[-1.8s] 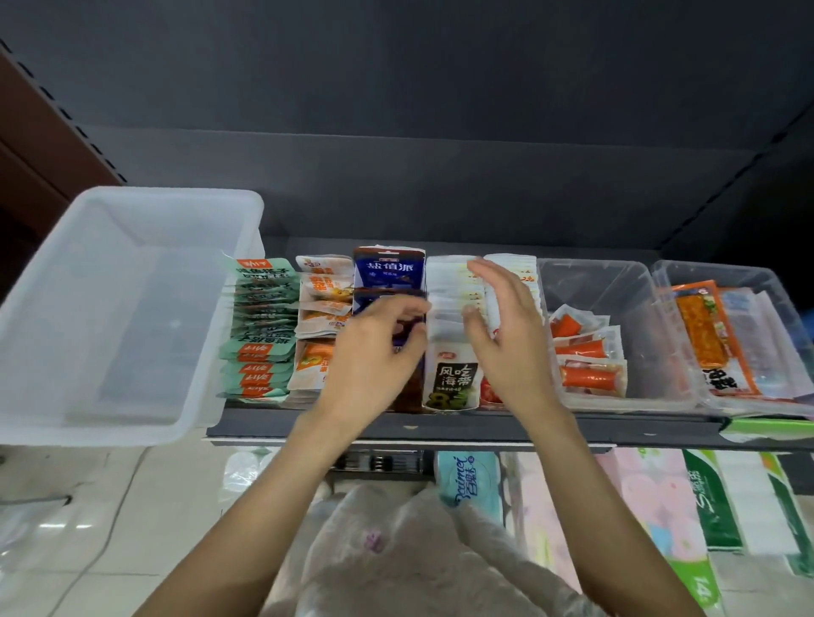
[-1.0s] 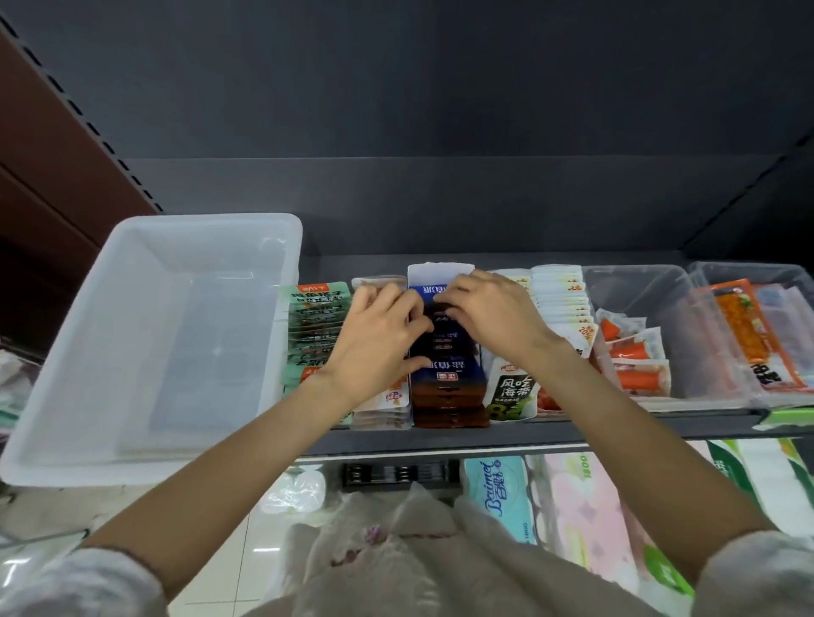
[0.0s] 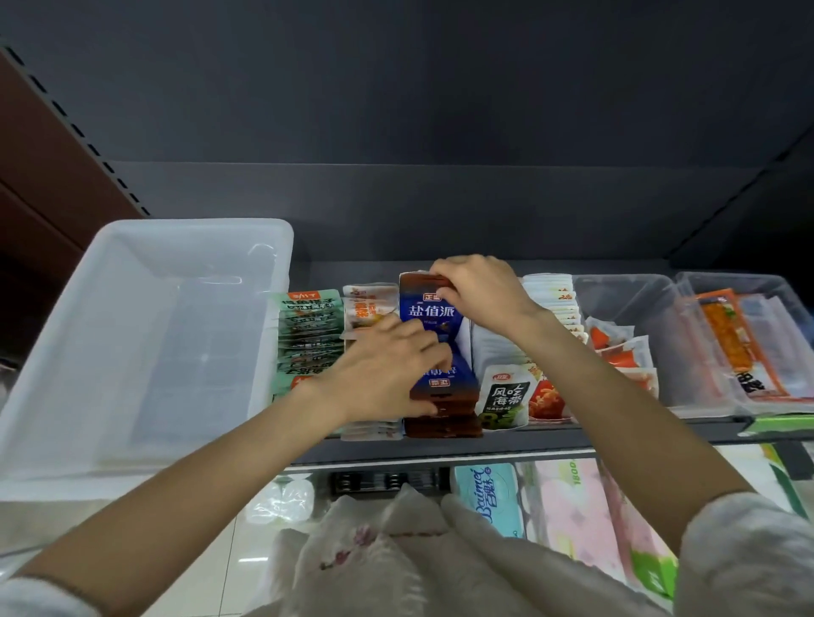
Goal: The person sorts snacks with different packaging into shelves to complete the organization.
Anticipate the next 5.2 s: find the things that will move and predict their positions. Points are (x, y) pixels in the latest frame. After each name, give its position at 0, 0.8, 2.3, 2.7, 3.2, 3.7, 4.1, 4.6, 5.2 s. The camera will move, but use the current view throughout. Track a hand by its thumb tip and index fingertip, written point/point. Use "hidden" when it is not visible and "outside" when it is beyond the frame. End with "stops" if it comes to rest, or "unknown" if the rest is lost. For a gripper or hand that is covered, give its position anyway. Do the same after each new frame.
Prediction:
left hand: (437, 411)/(438, 367) (430, 393)/(438, 357) (428, 323)/(432, 307) (424, 314)/(438, 287) (420, 318)/(425, 301) (432, 324)/(419, 264) (432, 318)/(410, 286) (419, 342)/(414, 308) (403, 337)/(389, 318)
right hand: (438, 283)/(432, 267) (442, 288)/(430, 271) (447, 284)/(432, 272) (437, 364)/(437, 328) (453, 364)/(451, 343) (453, 320)/(460, 260) (462, 284)/(458, 245) (452, 286)/(442, 268) (453, 304)/(450, 292)

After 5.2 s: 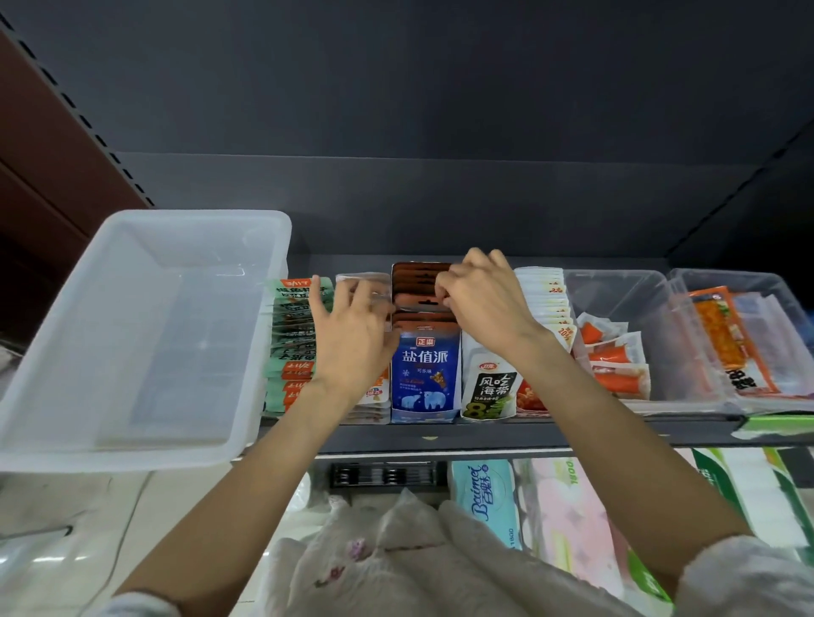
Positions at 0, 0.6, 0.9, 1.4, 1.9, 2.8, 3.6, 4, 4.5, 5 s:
left hand: (394, 326)/(381, 307) (412, 325)/(408, 300) (406, 327)/(409, 292) (421, 308)/(413, 287) (407, 308)/(406, 304) (433, 334)/(401, 278) (438, 345)/(413, 290) (438, 356)/(441, 333) (430, 313)/(413, 255) (396, 302)/(401, 282)
right hand: (443, 294)/(440, 283) (444, 312)/(444, 308) (439, 308)/(444, 285) (453, 281)/(452, 268) (441, 270)/(438, 268) (445, 299)/(442, 254) (440, 277)/(430, 242) (435, 266)/(435, 256) (442, 292)/(434, 248) (432, 294)/(425, 257)

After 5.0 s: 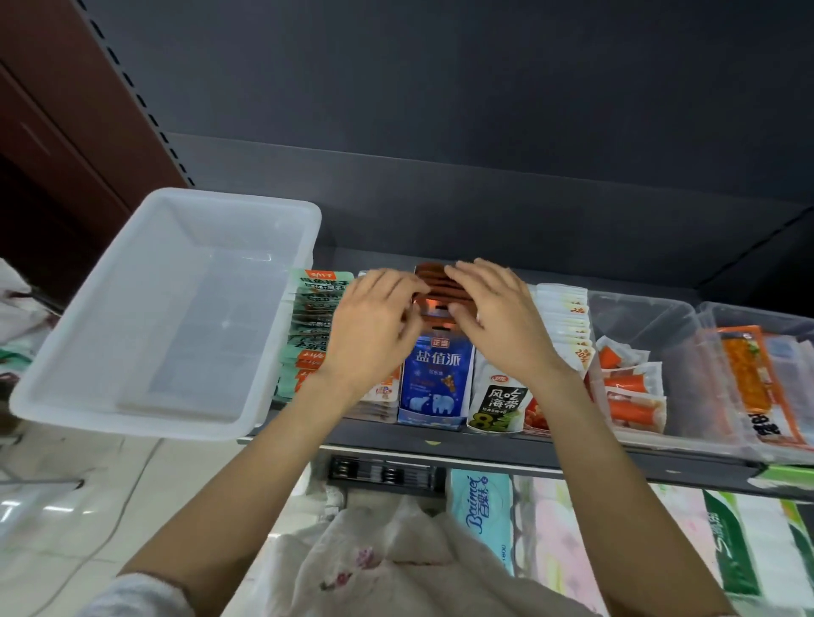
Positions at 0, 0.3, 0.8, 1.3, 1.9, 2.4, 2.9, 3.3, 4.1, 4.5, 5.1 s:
bunch of blue and brown snack packets: (438, 343) (416, 347) stops
bunch of white and orange snack packets: (379, 363) (379, 363) (358, 344) (356, 343) (358, 348) (364, 351) (365, 349) (358, 348) (360, 341) (361, 342) (356, 336)
left hand: (415, 305)/(422, 286) (334, 338)/(328, 326) (354, 366)/(352, 328) (362, 302)/(362, 288) (356, 361)/(378, 351) (369, 404)/(388, 338) (363, 354)/(371, 347) (371, 326)/(367, 297) (361, 357)/(367, 344) (357, 362)/(363, 341) (355, 364)/(358, 348)
right hand: (452, 300)/(449, 263) (425, 330)/(425, 289) (382, 277)/(380, 270) (391, 307)/(383, 262) (392, 296)/(378, 274) (388, 295)/(377, 272) (391, 290)/(377, 273) (390, 325)/(379, 274) (391, 295)/(377, 267) (387, 281)/(386, 283) (370, 284)/(369, 257)

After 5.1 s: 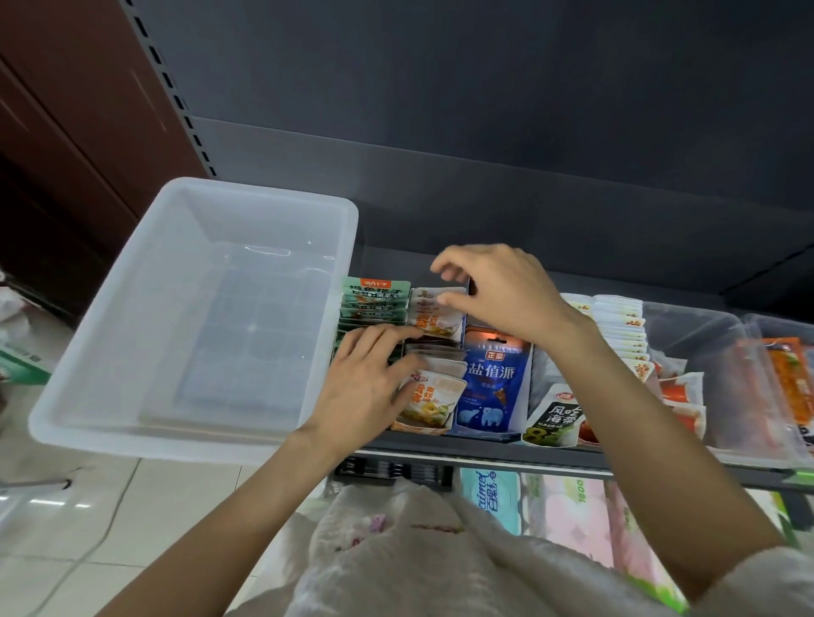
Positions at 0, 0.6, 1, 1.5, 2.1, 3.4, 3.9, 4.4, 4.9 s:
bunch of white and orange snack packets: (432, 357) (435, 359) (433, 360) (435, 367) (436, 362) (432, 365) (432, 365) (430, 368) (431, 375)
left hand: (413, 380)/(417, 363) (417, 392)/(427, 382) (413, 396)/(426, 388) (413, 411)/(431, 341) (430, 378)/(414, 329) (441, 370)/(431, 317) (443, 373)/(437, 321) (426, 382)/(425, 334) (436, 404)/(432, 330)
right hand: (435, 297)/(431, 267) (450, 316)/(425, 306) (440, 320)/(416, 315) (430, 339)/(424, 327) (447, 362)/(454, 324) (468, 299)/(458, 283) (440, 282)/(431, 274) (424, 311)/(426, 314) (446, 296)/(428, 300)

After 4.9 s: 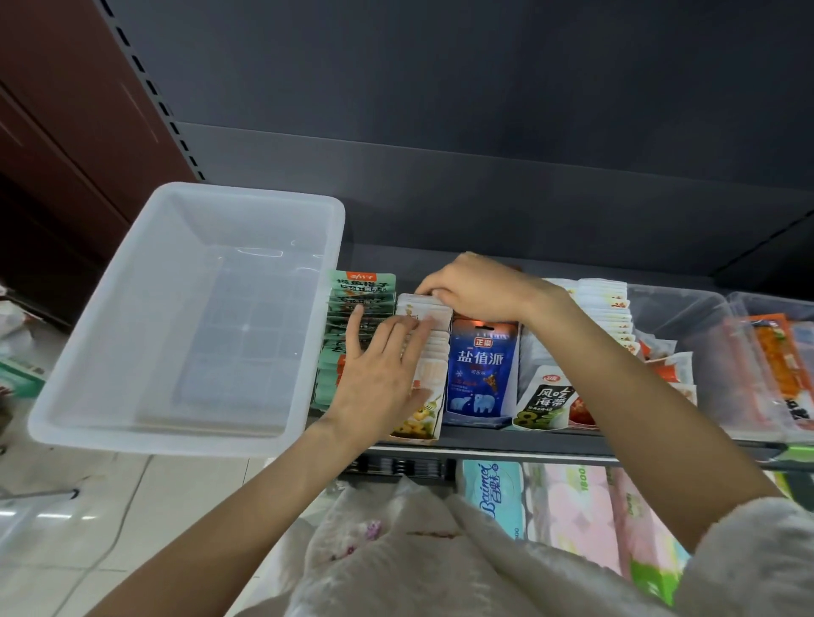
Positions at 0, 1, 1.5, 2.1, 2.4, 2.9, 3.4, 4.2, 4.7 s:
bunch of white and orange snack packets: (418, 363) (424, 353) (425, 344) (421, 346) stops
bunch of green snack packets: (351, 332) (351, 332) (351, 332) (351, 332) (351, 332) (351, 332) (351, 332) (340, 344) (345, 346)
left hand: (426, 392)/(418, 319) (452, 330)/(435, 271) (417, 335)/(422, 305) (412, 339)/(403, 296) (388, 350)/(373, 328) (380, 336)/(376, 318) (331, 331)/(321, 307) (334, 291)/(333, 292) (336, 370)/(348, 328)
right hand: (431, 285)/(414, 291) (470, 292)/(455, 268) (464, 325)/(463, 292) (449, 339)/(448, 300) (411, 321)/(396, 300) (426, 297)/(411, 272) (362, 318)/(360, 250) (358, 320)/(357, 273) (356, 293)/(361, 280)

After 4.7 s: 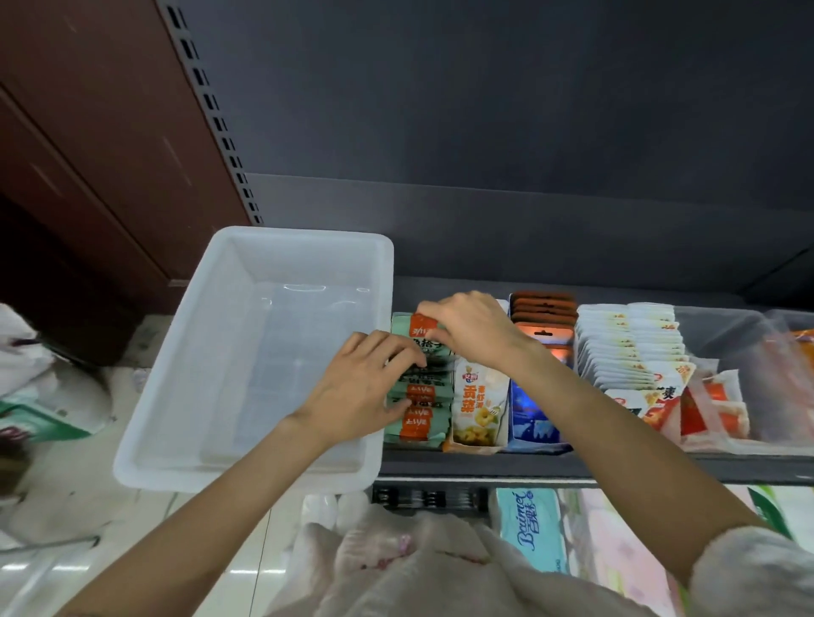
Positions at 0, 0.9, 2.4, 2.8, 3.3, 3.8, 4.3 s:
bunch of green snack packets: (420, 378) (425, 378) (424, 366) (421, 365) stops
left hand: (406, 402)/(418, 361) (414, 456)/(414, 396) (412, 390)/(409, 374) (412, 389)/(410, 380) (411, 385)/(407, 375) (412, 394)/(404, 349) (392, 378)/(389, 359)
right hand: (420, 326)/(423, 313) (421, 345)/(414, 305) (426, 334)/(414, 311) (416, 338)/(412, 307) (410, 331)/(414, 321) (411, 323)/(418, 317) (446, 396)/(434, 368)

